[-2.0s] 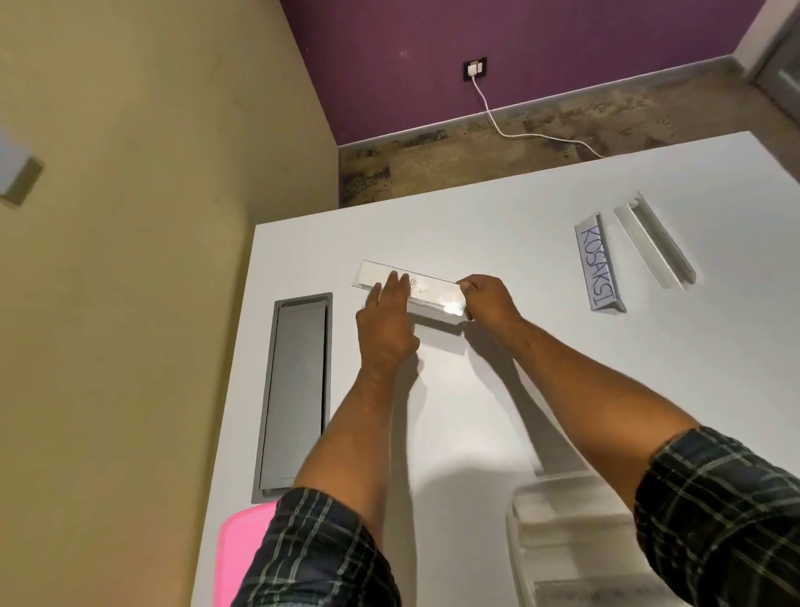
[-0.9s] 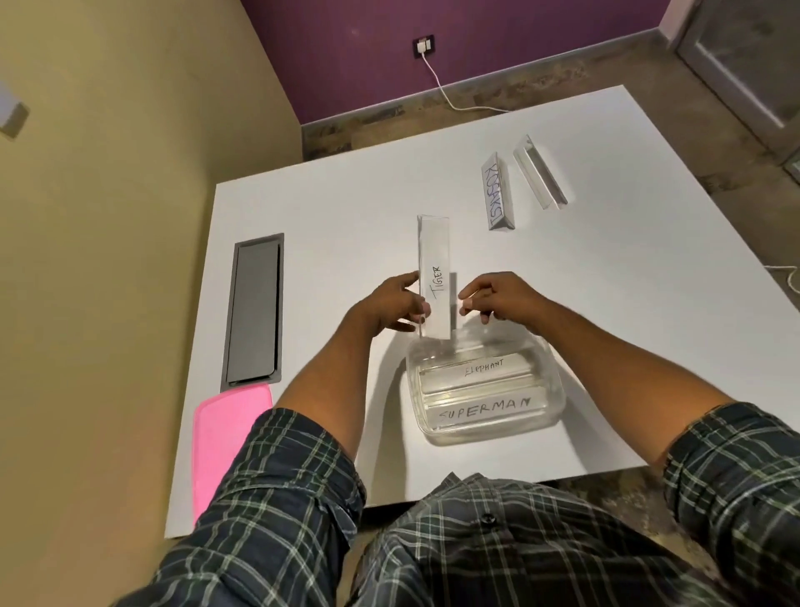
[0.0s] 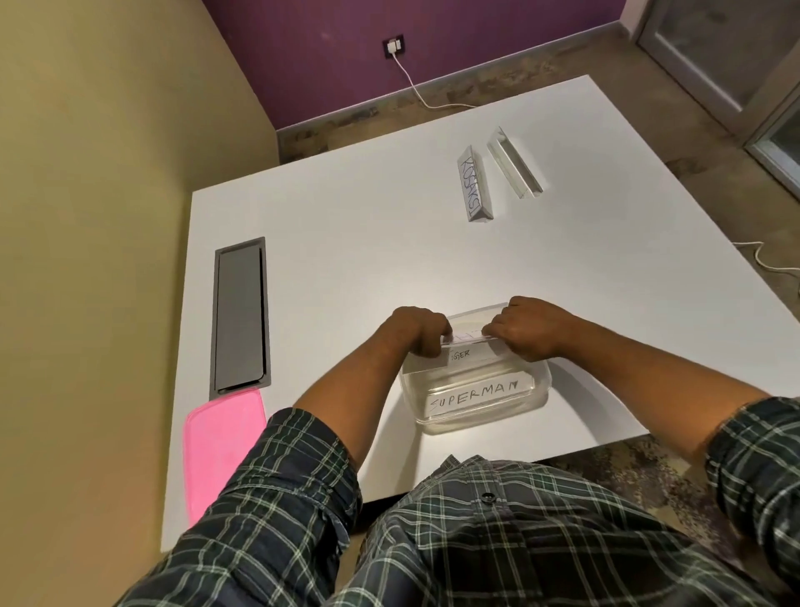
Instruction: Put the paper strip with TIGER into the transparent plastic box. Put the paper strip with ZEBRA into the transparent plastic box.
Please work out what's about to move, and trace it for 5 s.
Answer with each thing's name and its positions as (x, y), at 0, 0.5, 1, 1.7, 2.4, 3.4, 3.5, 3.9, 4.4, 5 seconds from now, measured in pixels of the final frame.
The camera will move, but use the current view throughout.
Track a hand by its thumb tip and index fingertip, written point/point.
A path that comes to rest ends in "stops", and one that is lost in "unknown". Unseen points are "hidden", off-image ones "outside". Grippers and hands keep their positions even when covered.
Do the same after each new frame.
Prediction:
ZEBRA paper name strip: (474, 185) (474, 185) (474, 185) (474, 185) (473, 185) (476, 196) (477, 201) (480, 233) (476, 248) (470, 311)
left hand: (431, 349)/(448, 342) (434, 362)/(442, 356) (457, 341)/(445, 341) (470, 226)/(463, 227) (490, 204)/(475, 217) (472, 222)/(456, 218) (466, 229)/(457, 223) (443, 245)/(450, 238) (430, 251)/(436, 250) (418, 322)/(416, 318)
right hand: (512, 341)/(489, 331) (518, 340)/(500, 333) (497, 343)/(486, 323) (497, 232)/(508, 206) (488, 228)/(489, 204) (461, 254)/(463, 222) (463, 257)/(471, 227) (510, 223)/(524, 203) (503, 248)/(510, 212) (512, 318)/(504, 282)

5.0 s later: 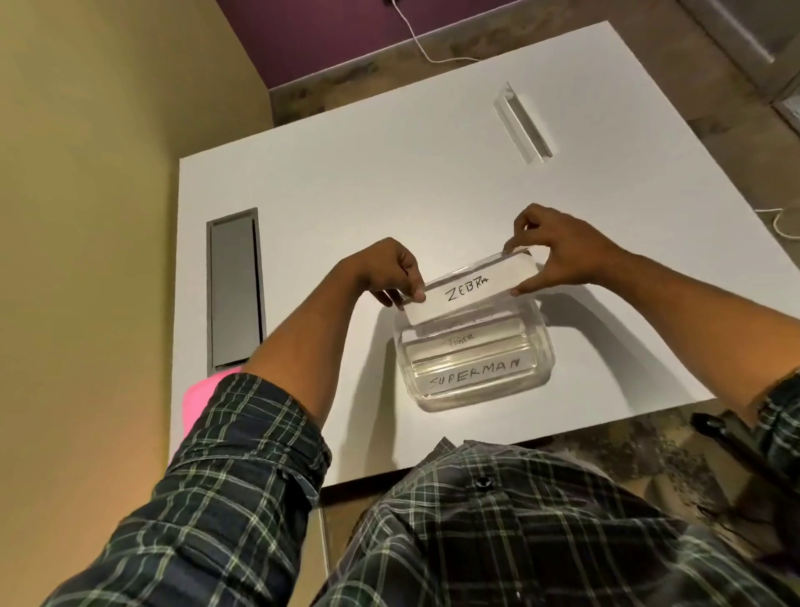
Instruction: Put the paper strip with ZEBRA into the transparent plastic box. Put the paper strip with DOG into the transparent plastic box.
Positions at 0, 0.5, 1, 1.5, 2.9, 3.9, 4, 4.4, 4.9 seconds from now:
ZEBRA paper name strip: (470, 288) (476, 356) (477, 368) stops
DOG paper name strip: (522, 124) (522, 124) (522, 124) (522, 124) (514, 116) (461, 214) (460, 232) (454, 286) (463, 324)
left hand: (415, 300)/(413, 295) (419, 374)/(420, 361) (418, 372)/(418, 363) (464, 322)/(451, 324) (533, 131)/(513, 146) (430, 222)/(427, 229) (423, 237)/(428, 243) (413, 282)/(421, 288) (415, 337)/(422, 321)
right hand: (514, 296)/(506, 256) (521, 364)/(515, 328) (530, 368)/(524, 342) (510, 322)/(509, 317) (545, 148)/(541, 154) (511, 212)/(507, 155) (507, 230)/(495, 173) (497, 303)/(488, 265) (504, 326)/(494, 292)

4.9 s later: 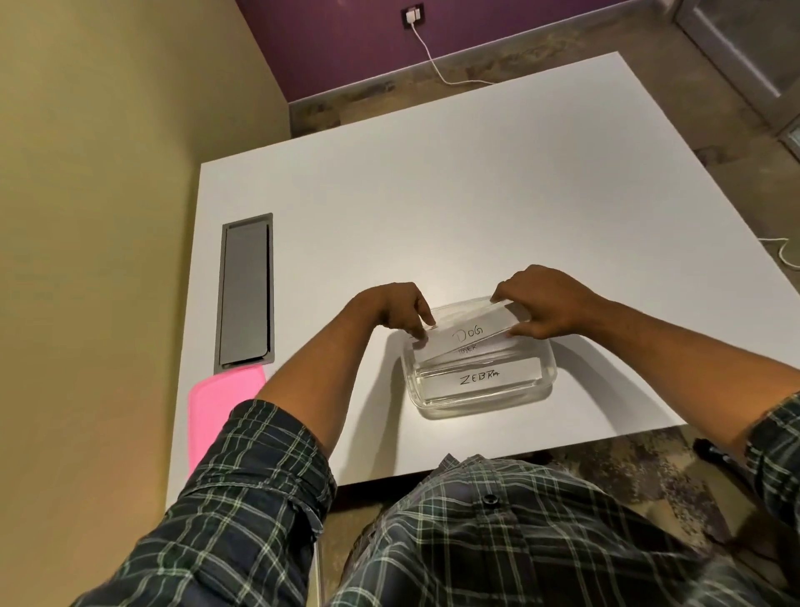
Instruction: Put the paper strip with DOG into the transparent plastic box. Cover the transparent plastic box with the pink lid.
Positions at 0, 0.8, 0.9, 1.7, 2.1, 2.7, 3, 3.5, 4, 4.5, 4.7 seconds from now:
pink plastic lid: (220, 413) (220, 413) (220, 413) (220, 413) (220, 413) (202, 444) (208, 443) (211, 442) (207, 428) (223, 334) (255, 311)
left hand: (420, 343)/(428, 328) (423, 346)/(422, 334) (421, 341)/(421, 330) (383, 335)/(368, 309) (281, 383)/(238, 359) (243, 453)/(169, 456) (261, 461)/(188, 459) (262, 466)/(193, 457) (246, 431)/(178, 444) (163, 372)/(194, 383) (190, 347)/(250, 352)
right hand: (508, 336)/(499, 303) (515, 327)/(514, 318) (515, 322)/(516, 313) (456, 297)/(461, 287) (335, 325)/(328, 314) (250, 378)/(248, 367) (250, 388)/(259, 375) (264, 367)/(260, 370) (263, 359)/(257, 361) (296, 292)/(290, 285) (335, 272)/(327, 262)

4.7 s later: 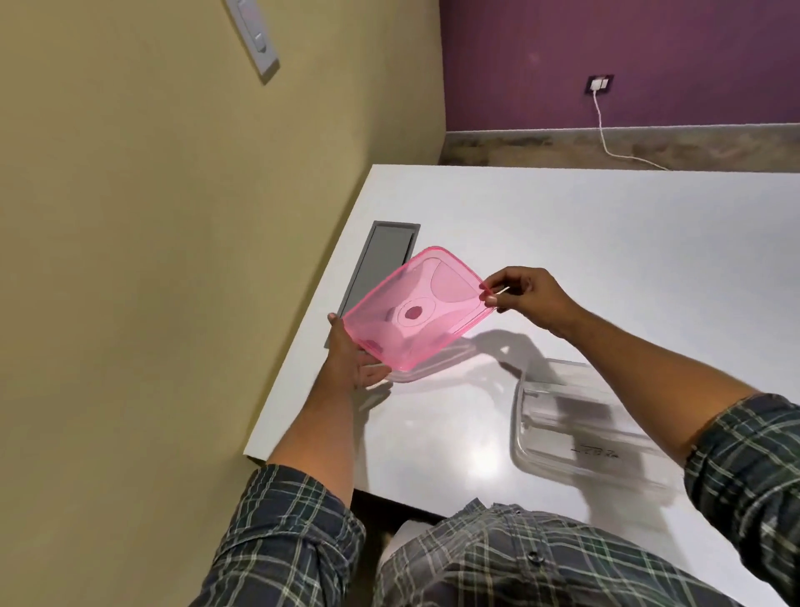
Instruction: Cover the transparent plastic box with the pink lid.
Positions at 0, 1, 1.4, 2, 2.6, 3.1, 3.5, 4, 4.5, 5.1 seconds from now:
pink plastic lid: (414, 312) (574, 401) (595, 414) (595, 405) (582, 377) (586, 387) (585, 391) (588, 394) (582, 389) (580, 388)
left hand: (339, 319)/(379, 344) (529, 413)/(504, 408) (550, 429)/(522, 423) (548, 428)/(521, 420) (524, 368)/(508, 386) (526, 389)/(515, 399) (522, 392)/(513, 398) (530, 395)/(516, 398) (528, 385)/(512, 371) (523, 384)/(510, 388)
right hand: (491, 303)/(486, 291) (663, 361)/(653, 355) (660, 379)/(662, 374) (664, 372)/(683, 390) (664, 344)/(673, 360) (661, 354)/(676, 371) (658, 354)/(668, 369) (663, 350)/(666, 357) (658, 347)/(661, 357) (651, 348)/(654, 360)

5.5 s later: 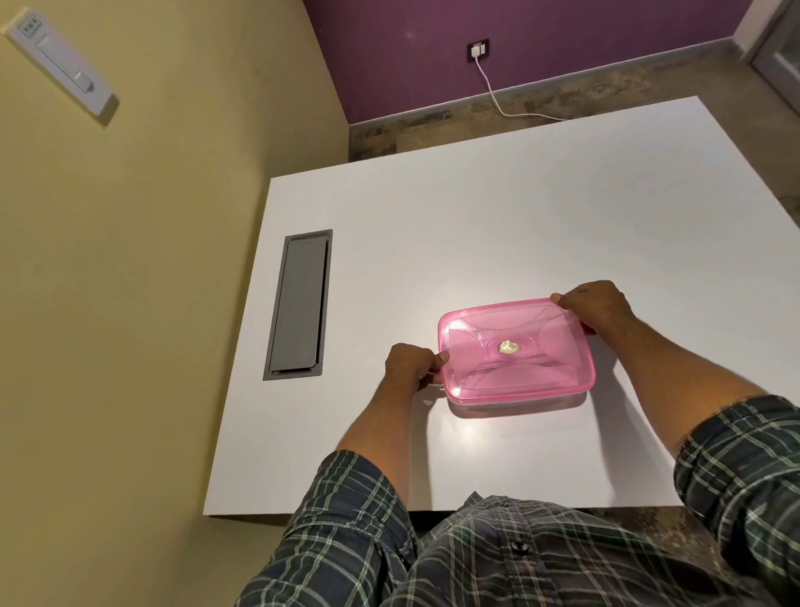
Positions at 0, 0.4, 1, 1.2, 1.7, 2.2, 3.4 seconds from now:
left hand: (450, 361)/(439, 367) (456, 383)/(438, 351) (459, 390)/(443, 395) (459, 391)/(449, 405) (459, 394)/(446, 396) (458, 391)/(444, 389) (458, 390)/(442, 389)
right hand: (551, 297)/(566, 312) (550, 299)/(563, 306) (561, 320)/(576, 326) (578, 374)/(593, 369) (591, 390)/(598, 370) (561, 321)/(571, 322) (470, 313)/(488, 318)

